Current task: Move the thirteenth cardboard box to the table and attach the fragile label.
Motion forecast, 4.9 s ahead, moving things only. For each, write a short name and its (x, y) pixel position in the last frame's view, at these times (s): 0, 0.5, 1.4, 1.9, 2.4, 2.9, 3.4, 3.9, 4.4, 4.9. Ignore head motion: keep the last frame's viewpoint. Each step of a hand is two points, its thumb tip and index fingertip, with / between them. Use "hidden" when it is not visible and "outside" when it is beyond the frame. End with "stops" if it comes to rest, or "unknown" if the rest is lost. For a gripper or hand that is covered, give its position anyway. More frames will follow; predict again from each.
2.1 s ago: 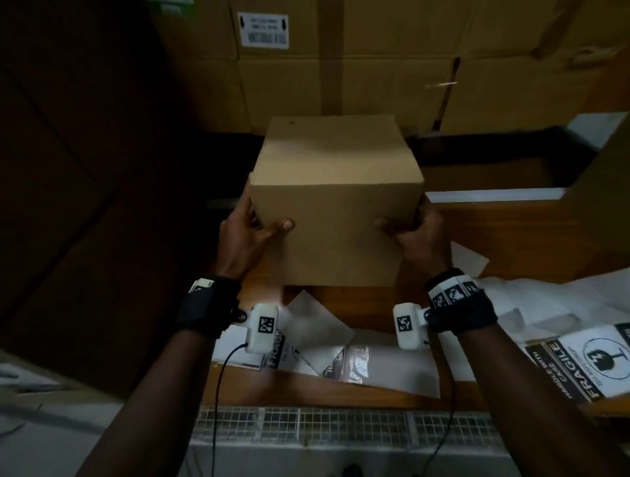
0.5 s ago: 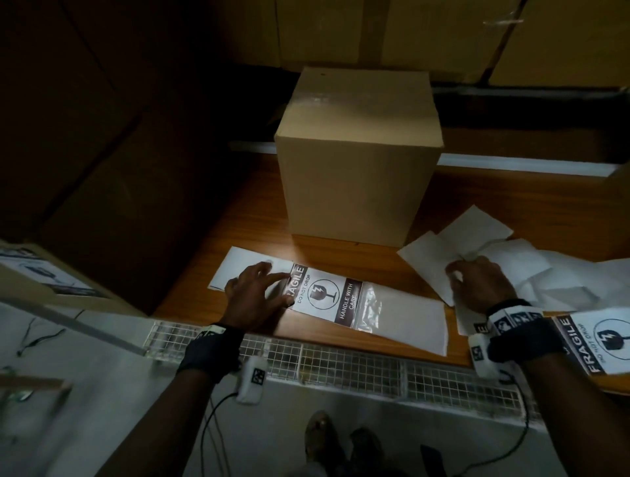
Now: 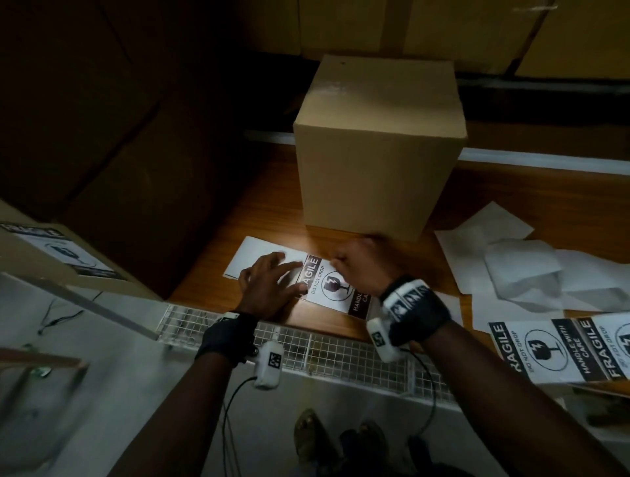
fragile label sticker: (336, 286) (316, 282) (332, 282) (366, 255) (437, 234) (438, 213) (424, 218) (416, 205) (414, 193) (414, 188)
glossy backing strip with folded end: (372, 307) (351, 303) (371, 306) (352, 290) (341, 290) (360, 296) stops
left hand: (306, 285)/(301, 266) (291, 274)/(300, 264) (294, 275)/(299, 265) (296, 274)/(299, 264) (289, 271)/(293, 262) (384, 199)/(372, 171) (390, 181)/(387, 180) (388, 163)/(382, 174) (396, 153)/(386, 162) (395, 149)/(385, 158)
right hand: (334, 260)/(342, 270) (316, 268)/(308, 257) (335, 241)/(333, 240) (386, 210)/(386, 206) (451, 203)/(450, 197) (462, 187)/(456, 185) (461, 178)/(462, 170) (454, 170)/(455, 170) (446, 157)/(449, 162) (449, 149)/(450, 155)

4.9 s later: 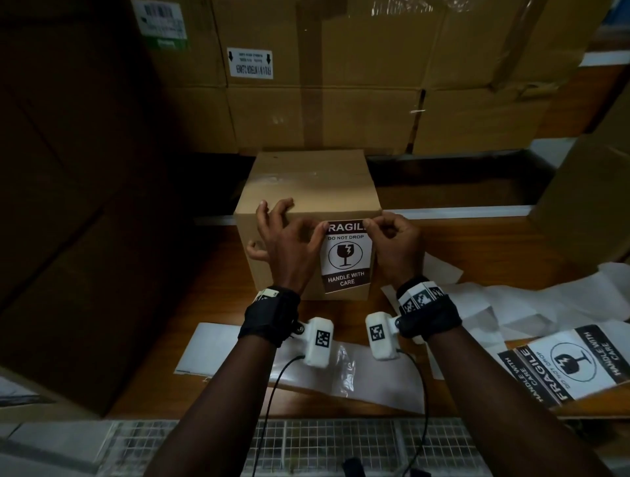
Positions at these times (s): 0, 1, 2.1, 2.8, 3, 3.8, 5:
fragile label sticker: (346, 256) (344, 252) (346, 255) (344, 253) (345, 253) (344, 242) (344, 242)
left hand: (326, 225)/(318, 232) (324, 223)/(318, 229) (330, 219)/(305, 202) (333, 238)/(306, 203) (350, 236)/(309, 207) (332, 246)/(249, 220) (341, 255)/(258, 243)
right hand: (369, 219)/(372, 223) (367, 218)/(372, 223) (352, 220)/(369, 195) (352, 231)/(369, 198) (355, 247)/(367, 215) (355, 242)/(360, 230) (355, 262)/(357, 253)

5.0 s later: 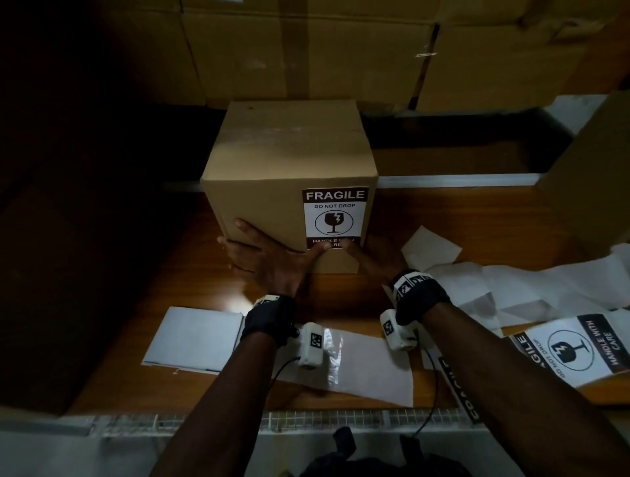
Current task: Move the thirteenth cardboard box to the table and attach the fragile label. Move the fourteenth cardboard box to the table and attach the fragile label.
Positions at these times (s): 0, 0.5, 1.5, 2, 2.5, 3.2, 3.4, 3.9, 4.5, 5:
brown cardboard box: (291, 187) (291, 187) (291, 187) (299, 190) (226, 190) (201, 188) (202, 190) (194, 186) stops
fragile label sticker: (334, 219) (334, 219) (334, 219) (332, 213) (257, 211) (207, 212) (203, 216) (195, 218) stops
left hand: (329, 234)/(231, 220) (317, 239)/(231, 219) (292, 178)/(242, 157) (266, 211)/(198, 193) (149, 223)/(104, 195) (108, 223)/(97, 217) (106, 223)/(108, 227) (148, 268)/(157, 262) (332, 343)/(329, 328) (584, 391)/(571, 372)
right hand: (344, 241)/(347, 229) (346, 250)/(346, 230) (316, 187)/(365, 177) (344, 208)/(348, 189) (263, 226)/(272, 174) (207, 222)/(224, 176) (210, 224)/(213, 180) (241, 232)/(256, 204) (438, 323)/(438, 316) outside

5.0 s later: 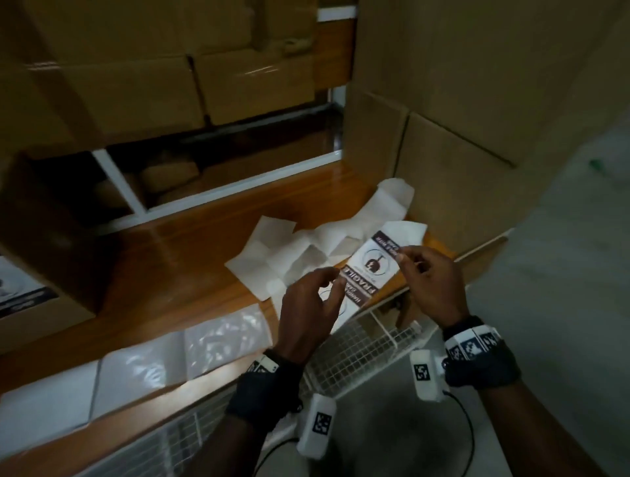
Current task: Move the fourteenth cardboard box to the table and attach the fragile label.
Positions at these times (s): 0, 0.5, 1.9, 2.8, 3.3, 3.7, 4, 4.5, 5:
brown cardboard box: hidden outside outside outside (183, 141) (182, 205) (177, 212) stops
left hand: (341, 278)/(340, 271) (481, 177)/(472, 170) outside outside (135, 221)/(36, 171) (161, 273)/(96, 245) (169, 277)/(109, 262) (204, 283)/(151, 285) (360, 296)/(341, 283)
right hand: (401, 256)/(399, 253) (549, 171)/(569, 162) outside outside (242, 195)/(262, 145) (227, 247)/(247, 210) (233, 253)/(251, 216) (322, 252)/(329, 239) (373, 263)/(370, 258)

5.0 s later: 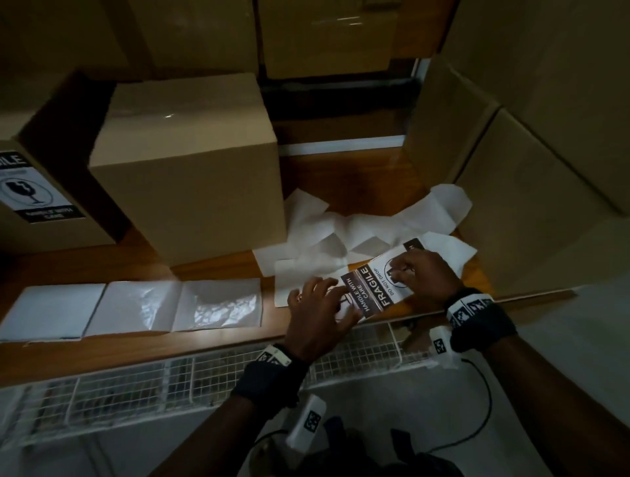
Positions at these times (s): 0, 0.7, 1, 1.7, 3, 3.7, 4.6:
fragile label sticker: (398, 270) (388, 293) (390, 291) (388, 292) (455, 227) (376, 259) (238, 230)
long crumpled strip of fragile labels: (354, 248) (363, 252) (364, 250) (365, 249) (369, 262) (319, 262) (371, 248)
left hand: (362, 309)/(349, 287) (342, 307)/(329, 296) (373, 300)/(328, 293) (354, 296)/(342, 285) (356, 302)/(344, 286) (323, 284)/(334, 280) (207, 192)/(207, 194)
right hand: (394, 275)/(393, 268) (359, 286)/(345, 271) (359, 288)/(346, 275) (357, 281)/(358, 281) (485, 184)/(485, 179) (385, 210)/(384, 194) (261, 185)/(260, 184)

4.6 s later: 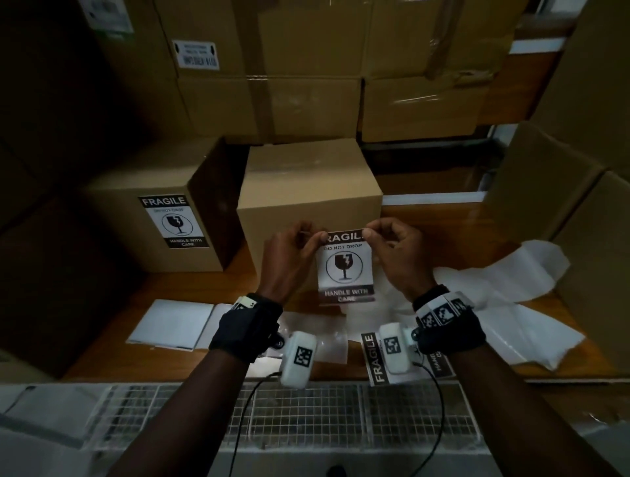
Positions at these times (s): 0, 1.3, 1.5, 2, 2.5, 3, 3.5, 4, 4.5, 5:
fragile label sticker: (345, 268) (348, 240) (350, 238) (346, 238) (346, 237) (344, 239) (343, 240) (342, 238) stops
left hand: (323, 233)/(322, 234) (330, 209)/(318, 221) (333, 205)/(318, 219) (327, 208)/(317, 218) (330, 206)/(313, 219) (318, 208)/(307, 198) (337, 205)/(308, 200) (327, 246)/(303, 199) (346, 234)/(305, 202) (331, 248)/(300, 197)
right hand: (367, 230)/(369, 229) (371, 206)/(373, 207) (371, 204)/(374, 205) (370, 205)/(373, 206) (367, 205)/(374, 206) (349, 210)/(371, 192) (364, 204)/(371, 197) (353, 216)/(368, 184) (350, 245)/(372, 182) (350, 255)/(362, 219)

